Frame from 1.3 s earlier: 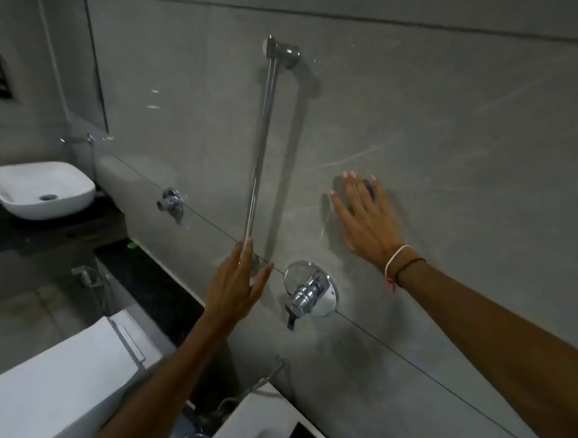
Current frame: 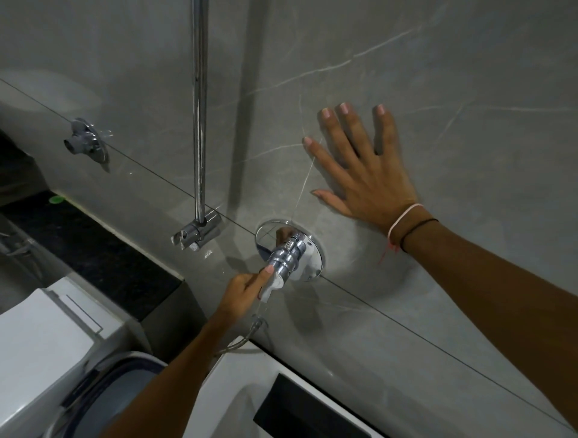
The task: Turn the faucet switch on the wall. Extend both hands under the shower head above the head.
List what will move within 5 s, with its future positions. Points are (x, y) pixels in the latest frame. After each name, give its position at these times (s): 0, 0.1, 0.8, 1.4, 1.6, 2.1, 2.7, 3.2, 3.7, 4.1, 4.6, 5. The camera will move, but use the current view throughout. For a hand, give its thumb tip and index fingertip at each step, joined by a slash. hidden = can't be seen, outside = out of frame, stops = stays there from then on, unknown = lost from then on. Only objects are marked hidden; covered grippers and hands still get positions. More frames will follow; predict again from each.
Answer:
chrome faucet lever handle: (282, 265) (283, 264) (284, 255) (288, 253) (290, 253) (291, 257) (291, 277) (291, 277) hidden hidden hidden hidden
left hand: (273, 266)/(268, 295) (274, 264)/(263, 293) (293, 251)/(287, 236) (289, 280)/(291, 255) (279, 288)/(289, 263) (324, 280)/(300, 245) (300, 281)/(272, 231) (38, 172)/outside unknown
right hand: (316, 186)/(313, 130) (317, 186)/(314, 130) (317, 186)/(315, 129) (317, 186)/(315, 129) (316, 187)/(314, 129) (318, 187)/(315, 130) (313, 186)/(318, 129) (170, 61)/outside unknown

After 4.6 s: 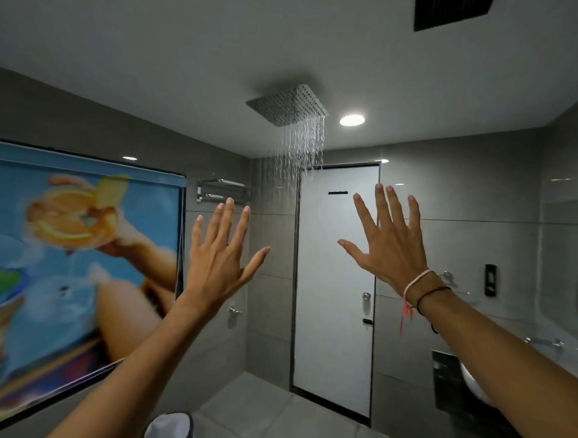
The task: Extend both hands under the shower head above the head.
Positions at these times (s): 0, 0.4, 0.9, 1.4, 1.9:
left hand: (265, 246)/(243, 205) (246, 239)/(223, 196) (244, 237)/(222, 191) (240, 229)/(215, 182) (242, 229)/(218, 183)
right hand: (341, 240)/(362, 195) (323, 235)/(344, 189) (324, 229)/(346, 182) (321, 222)/(345, 175) (326, 221)/(351, 176)

